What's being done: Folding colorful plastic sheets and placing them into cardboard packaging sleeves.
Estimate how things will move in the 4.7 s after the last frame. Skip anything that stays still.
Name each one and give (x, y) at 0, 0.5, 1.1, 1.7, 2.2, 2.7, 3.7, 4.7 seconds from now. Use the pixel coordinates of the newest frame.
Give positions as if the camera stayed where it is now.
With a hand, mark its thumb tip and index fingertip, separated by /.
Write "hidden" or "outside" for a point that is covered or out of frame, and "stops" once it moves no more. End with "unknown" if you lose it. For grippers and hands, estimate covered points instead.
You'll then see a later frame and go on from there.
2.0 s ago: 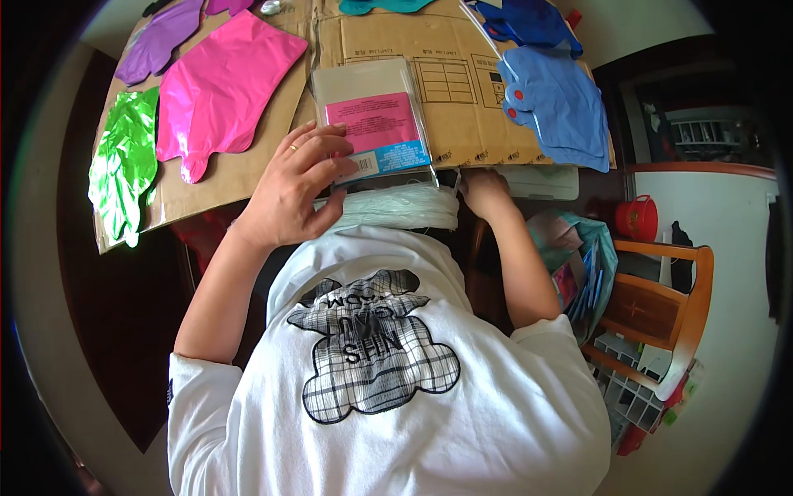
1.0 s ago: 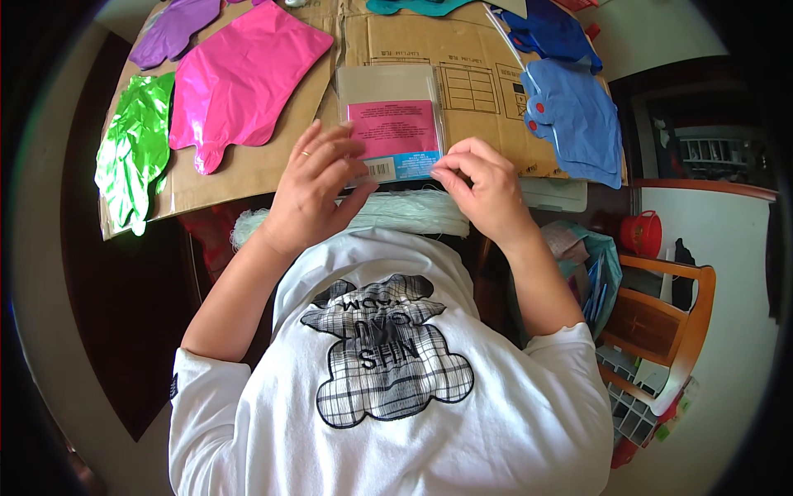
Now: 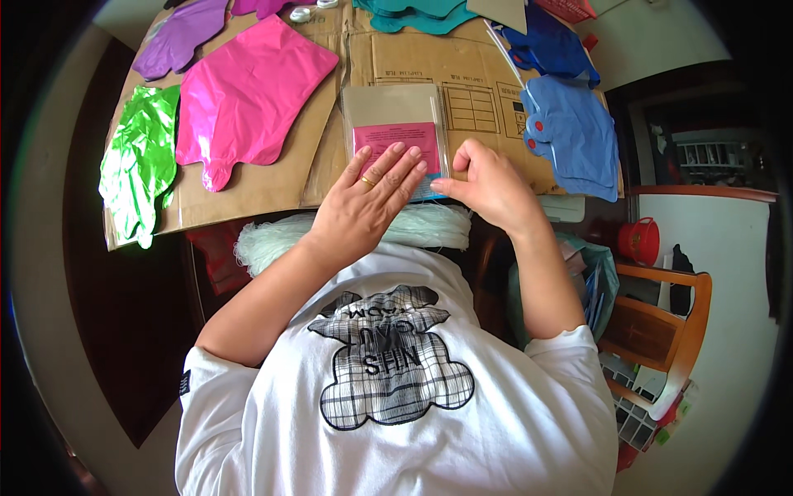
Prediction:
clear packet with pink and blue label: (395, 136) (413, 160) (590, 260) (571, 303) hidden hidden hidden hidden
pink foil star balloon: (252, 97) (252, 97) (252, 97) (252, 97) (252, 97) (252, 97) (237, 98) (235, 93)
left hand: (388, 203)/(423, 164) (400, 231)/(434, 191) (373, 222)/(397, 204) (246, 125)/(232, 105) (249, 115)/(240, 105) (177, 153)/(176, 146) (166, 141)/(168, 136) (216, 105)/(175, 83)
right hand: (438, 186)/(465, 169) (451, 211)/(454, 221) (578, 283)/(574, 282) (595, 296)/(588, 295) (575, 192)/(583, 205) (213, 115)/(238, 90) (221, 114)/(237, 104) (207, 101)/(220, 100)

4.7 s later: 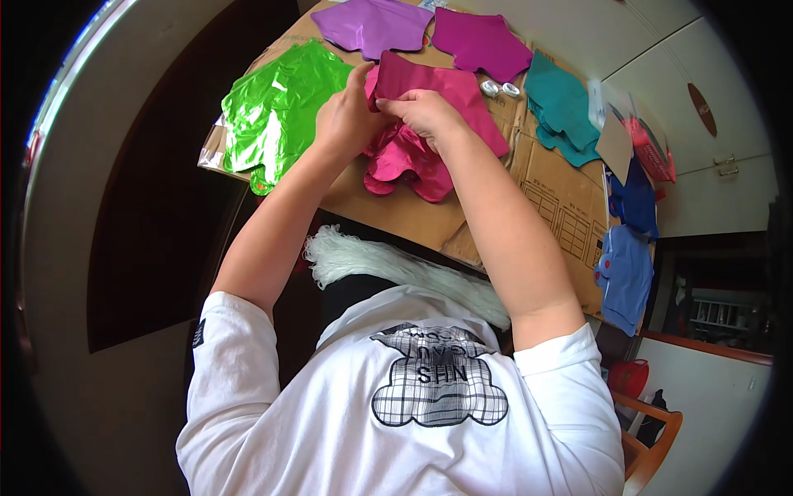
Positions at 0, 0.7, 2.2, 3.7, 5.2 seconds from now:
pink foil star balloon: (424, 122) (413, 123) (523, 185) (558, 235) (552, 209)
pink foil star balloon: hidden hidden (515, 188) (454, 139) (428, 125)
left hand: (394, 116)/(367, 68) (393, 107)/(383, 98) (486, 168)/(482, 177) (375, 105)/(357, 99) (316, 101)/(293, 89)
right hand: (380, 104)/(388, 110) (404, 98)/(405, 101) (476, 216)/(494, 225) (537, 211)/(545, 198) (478, 155)/(488, 137)

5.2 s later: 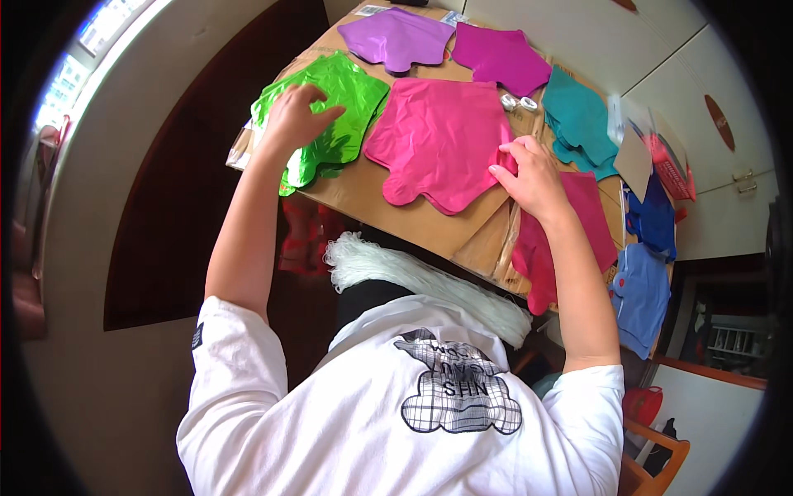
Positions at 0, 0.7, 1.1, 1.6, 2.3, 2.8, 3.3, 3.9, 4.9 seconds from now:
green foil star balloon: (325, 112) (318, 114) (313, 109) (304, 109) (309, 105) (314, 103) (314, 101) (175, 106) (560, 232)
left hand: (340, 110)/(319, 98) (341, 136)/(330, 123) (330, 125)/(328, 121) (343, 159)/(347, 149) (332, 136)/(326, 139) (331, 131)/(325, 136) (324, 126)/(318, 129) (123, 121)/(136, 105) (550, 322)/(553, 305)
right hand: (495, 168)/(505, 150) (471, 150)/(479, 136) (388, 137)/(391, 137) (371, 125)/(371, 127) (361, 131)/(358, 125) (358, 142)/(351, 135) (333, 140)/(340, 134) (336, 145)/(336, 137) (602, 226)/(600, 227)

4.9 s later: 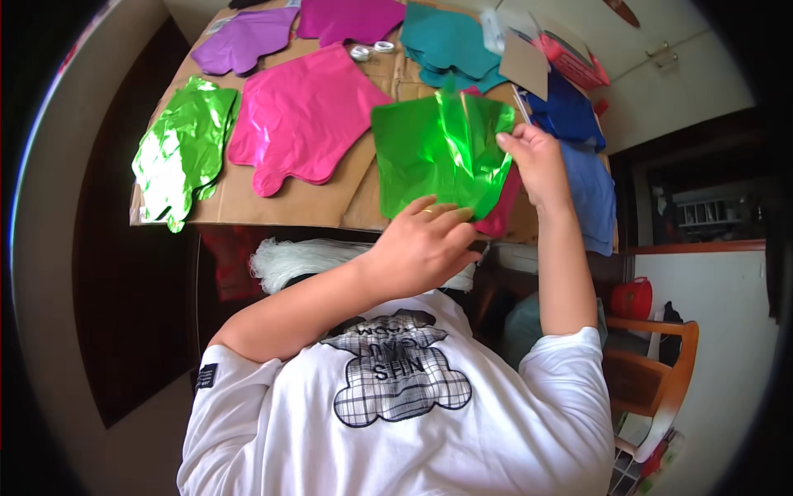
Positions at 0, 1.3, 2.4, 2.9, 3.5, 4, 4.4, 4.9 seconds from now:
green foil star balloon: (442, 155) (417, 194) stops
light purple foil star balloon: (245, 40) (244, 37) (175, 15) outside (470, 145) (464, 112) stops
magenta foil star balloon: (349, 19) (349, 19) (349, 19) (349, 19) (349, 19) (359, 17) (363, 12) outside
left hand: (472, 253)/(466, 234) (274, 47)/(255, 46) (143, 12)/(153, 10) (290, 26)/(286, 23) (351, 45)/(342, 43) (364, 35)/(354, 30) (361, 14)/(353, 20) outside
right hand: (498, 135)/(498, 137) (536, 152)/(553, 151) (274, 58)/(271, 58) outside (515, 148)/(517, 143) (526, 113)/(538, 105) (384, 28)/(382, 27) (374, 33)/(379, 28)

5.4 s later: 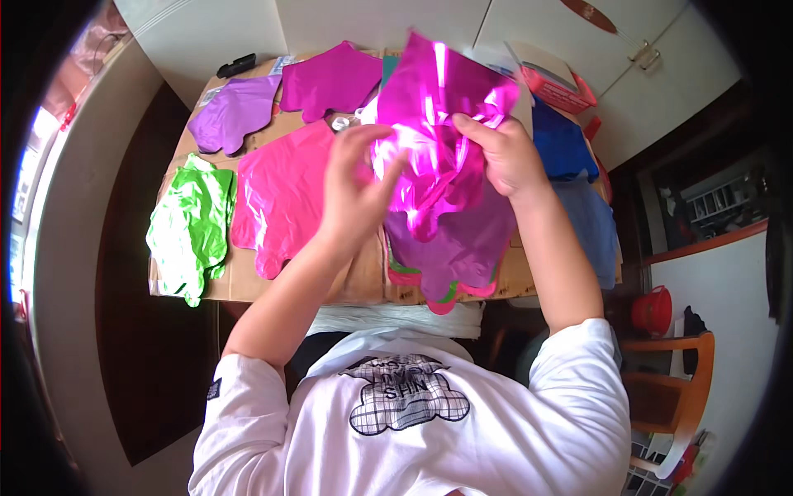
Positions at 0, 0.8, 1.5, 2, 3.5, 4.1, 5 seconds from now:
magenta foil star balloon: (436, 130) (448, 236) (458, 215) (578, 124) (445, 226) stops
magenta foil star balloon: (428, 139) (440, 225) (439, 225) (385, 137) (323, 80) stops
left hand: (406, 158)/(390, 132) (460, 206)/(459, 186) (423, 199)/(436, 188) (303, 141)/(315, 134) (377, 172)/(378, 151) (401, 231)/(402, 209) (388, 101)/(392, 86)
right hand: (459, 116)/(451, 105) (452, 237)/(463, 204) (475, 188)/(485, 175) (630, 170)/(632, 134) (423, 222)/(430, 207) (437, 180)/(441, 174) (411, 103)/(412, 99)

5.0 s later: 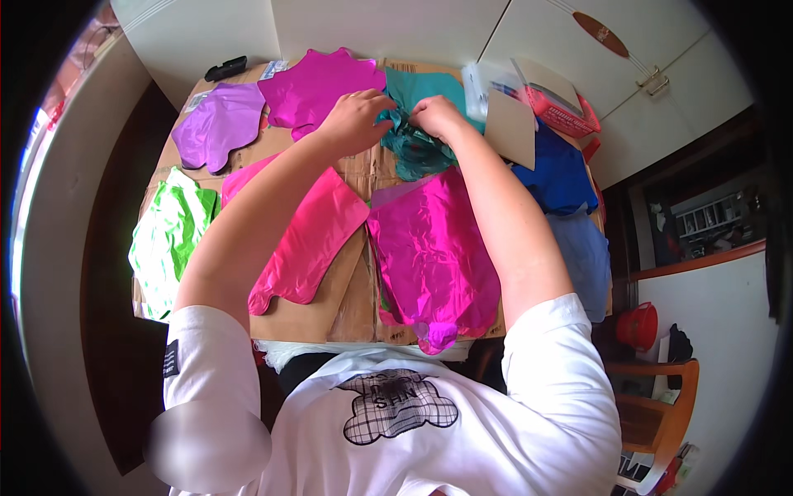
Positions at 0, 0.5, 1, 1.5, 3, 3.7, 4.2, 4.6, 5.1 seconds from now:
teal foil star balloon: (421, 109) (420, 106) (485, 102) (529, 131) (438, 264) stops
dark blue foil star balloon: (558, 174) (558, 174) (558, 174) hidden (567, 175) (565, 175) (547, 164) (549, 135) (594, 173)
left hand: (387, 121)/(392, 104) (395, 123)/(393, 111) (404, 134)/(400, 118) (399, 130)/(396, 113) (550, 190)/(545, 178) (547, 178)/(542, 174) (538, 142)/(538, 147) (530, 97)/(531, 106) (554, 158)/(551, 153)
right hand: (410, 121)/(411, 117) (428, 103)/(429, 103) (537, 78)/(524, 70) (545, 127)/(534, 121) (565, 226)/(573, 219) (573, 211)/(575, 210) (542, 196)/(562, 165) (543, 201)/(561, 178) (549, 192)/(564, 174)

